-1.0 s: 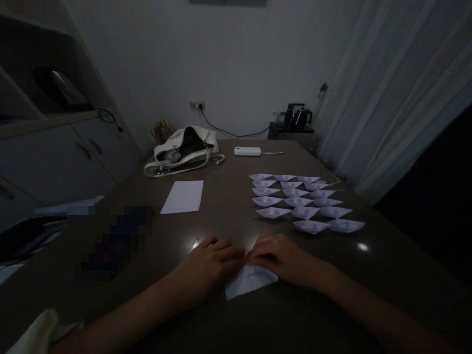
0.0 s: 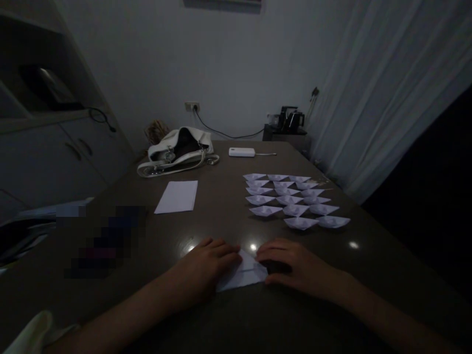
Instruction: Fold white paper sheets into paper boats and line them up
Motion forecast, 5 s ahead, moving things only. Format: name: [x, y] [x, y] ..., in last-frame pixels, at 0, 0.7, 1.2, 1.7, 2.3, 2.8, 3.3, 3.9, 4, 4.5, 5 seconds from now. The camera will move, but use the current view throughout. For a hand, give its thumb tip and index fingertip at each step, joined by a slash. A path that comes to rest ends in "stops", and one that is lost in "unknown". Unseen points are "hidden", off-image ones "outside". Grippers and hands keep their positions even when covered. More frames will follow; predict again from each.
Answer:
folded white paper: [243, 270] [244, 270] [240, 272] [241, 270] [240, 271] [241, 271] [239, 278] [244, 287] [242, 284] [241, 275] [242, 272]
left hand: [227, 268]/[244, 263] [234, 279]/[246, 266] [233, 264]/[240, 268] [230, 271]/[239, 278] [214, 284]/[221, 284] [228, 272]/[233, 256] [231, 277]/[231, 264] [227, 295]/[231, 303] [228, 293]/[231, 304] [225, 280]/[226, 282] [234, 292]/[247, 296]
right hand: [264, 282]/[255, 264] [257, 274]/[251, 274] [248, 264]/[247, 269] [250, 268]/[242, 275] [278, 272]/[262, 273] [250, 272]/[247, 257] [248, 284]/[245, 262] [255, 288]/[252, 294] [255, 288]/[253, 294] [253, 277]/[252, 273] [250, 282]/[243, 289]

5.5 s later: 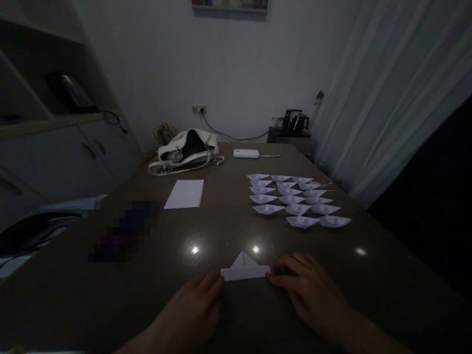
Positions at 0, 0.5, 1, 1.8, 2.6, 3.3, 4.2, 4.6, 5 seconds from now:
folded white paper: [245, 268] [253, 268] [252, 243] [241, 225] [247, 231] [245, 232] [238, 223] [239, 225] [239, 228]
left hand: [211, 299]/[226, 295] [240, 276]/[243, 274] [247, 252]/[252, 245] [239, 224]/[238, 218] [239, 235]/[243, 225] [242, 240]/[241, 234] [235, 226]/[235, 214] [233, 229]/[239, 217] [235, 224]/[236, 224]
right hand: [286, 283]/[262, 278] [285, 279]/[268, 280] [251, 255]/[249, 256] [240, 223]/[241, 222] [238, 234]/[240, 220] [238, 228]/[245, 226] [239, 221]/[243, 232] [238, 223]/[236, 225] [240, 226]/[234, 223]

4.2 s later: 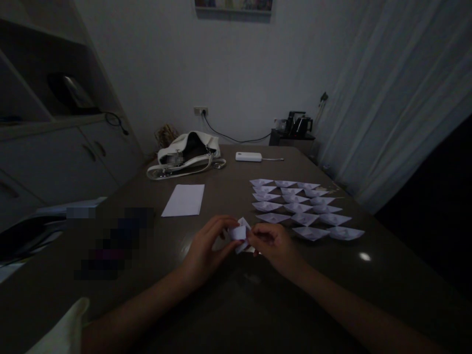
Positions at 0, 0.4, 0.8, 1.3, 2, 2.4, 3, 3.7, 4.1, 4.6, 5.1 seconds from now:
folded white paper: [242, 236] [243, 239] [242, 241] [244, 240] [242, 234] [245, 239] [247, 239] [239, 238] [239, 243] [242, 246] [241, 250]
left hand: [238, 239]/[238, 225] [236, 243]/[242, 230] [238, 237]/[239, 237] [243, 245]/[242, 246] [239, 234]/[236, 235] [244, 239]/[236, 243] [242, 238]/[233, 236] [233, 240]/[234, 240] [243, 258]/[245, 238] [236, 245]/[237, 251] [235, 242]/[238, 241]
right hand: [243, 235]/[247, 247] [242, 237]/[240, 238] [244, 239]/[237, 236] [246, 241]/[241, 238] [243, 238]/[248, 244] [243, 234]/[252, 248] [248, 230]/[261, 242] [245, 242]/[241, 236] [252, 243]/[243, 248] [253, 246]/[239, 253] [249, 247]/[240, 255]

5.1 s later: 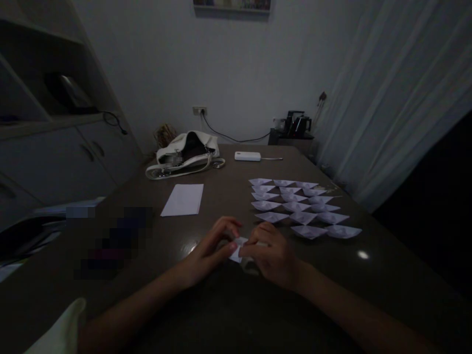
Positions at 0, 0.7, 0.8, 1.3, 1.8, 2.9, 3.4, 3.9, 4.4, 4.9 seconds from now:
folded white paper: [239, 249] [239, 262] [239, 263] [239, 245] [241, 237] [239, 248] stops
left hand: [234, 241]/[237, 241] [240, 238]/[236, 257] [238, 239]/[233, 258] [236, 231]/[234, 253] [236, 239]/[229, 254] [233, 257]/[238, 249] [232, 247]/[231, 251] [233, 240]/[233, 241] [229, 241]/[237, 244] [231, 242]/[238, 243]
right hand: [247, 246]/[238, 253] [238, 242]/[240, 251] [238, 243]/[240, 252] [244, 232]/[252, 254] [245, 234]/[246, 235] [247, 258]/[244, 251] [248, 247]/[245, 249] [244, 239]/[241, 234] [245, 238]/[244, 238] [244, 244]/[247, 239]

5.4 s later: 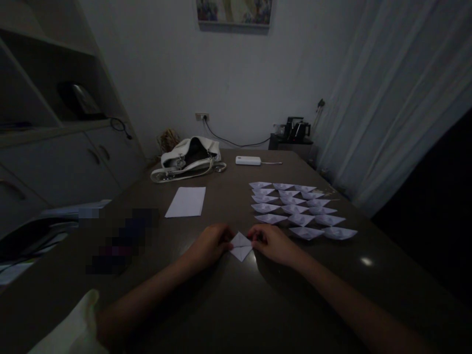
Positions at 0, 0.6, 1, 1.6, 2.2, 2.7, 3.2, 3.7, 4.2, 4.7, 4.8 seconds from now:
folded white paper: [241, 247] [243, 249] [241, 252] [241, 248] [239, 249] [240, 248] [239, 247] [241, 248] [241, 248] [246, 233] [244, 232]
left hand: [230, 246]/[234, 239] [238, 248]/[239, 241] [230, 258]/[236, 259] [235, 250]/[235, 257] [232, 250]/[227, 254] [233, 251]/[237, 256] [226, 262]/[243, 261] [220, 265]/[244, 257] [226, 268]/[243, 257] [247, 241]/[247, 234] [247, 239]/[246, 231]
right hand: [252, 243]/[247, 239] [244, 244]/[242, 238] [250, 257]/[247, 259] [245, 249]/[243, 253] [245, 251]/[246, 249] [248, 249]/[242, 248] [248, 248]/[244, 251] [249, 255]/[248, 244] [249, 255]/[252, 245] [246, 243]/[245, 232] [244, 237]/[246, 226]

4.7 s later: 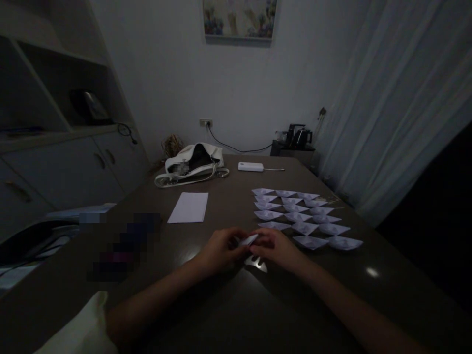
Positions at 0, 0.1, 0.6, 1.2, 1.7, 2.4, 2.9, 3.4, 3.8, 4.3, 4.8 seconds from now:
folded white paper: [249, 241] [247, 240] [246, 245] [247, 242] [242, 241] [241, 250] [243, 251] [240, 254] [243, 247] [247, 255] [245, 253]
left hand: [250, 249]/[251, 242] [251, 247]/[249, 238] [249, 244]/[247, 236] [246, 239]/[247, 231] [248, 245]/[235, 231] [245, 236]/[244, 242] [245, 238]/[246, 241] [243, 239]/[241, 250] [244, 244]/[239, 259] [247, 250]/[245, 254] [244, 240]/[242, 244]
right hand: [249, 251]/[249, 240] [248, 245]/[249, 233] [249, 245]/[248, 238] [254, 239]/[248, 238] [245, 246]/[247, 237] [243, 254]/[248, 264] [239, 256]/[241, 275] [237, 258]/[237, 273] [243, 252]/[244, 268] [250, 247]/[248, 249] [251, 241]/[251, 244]

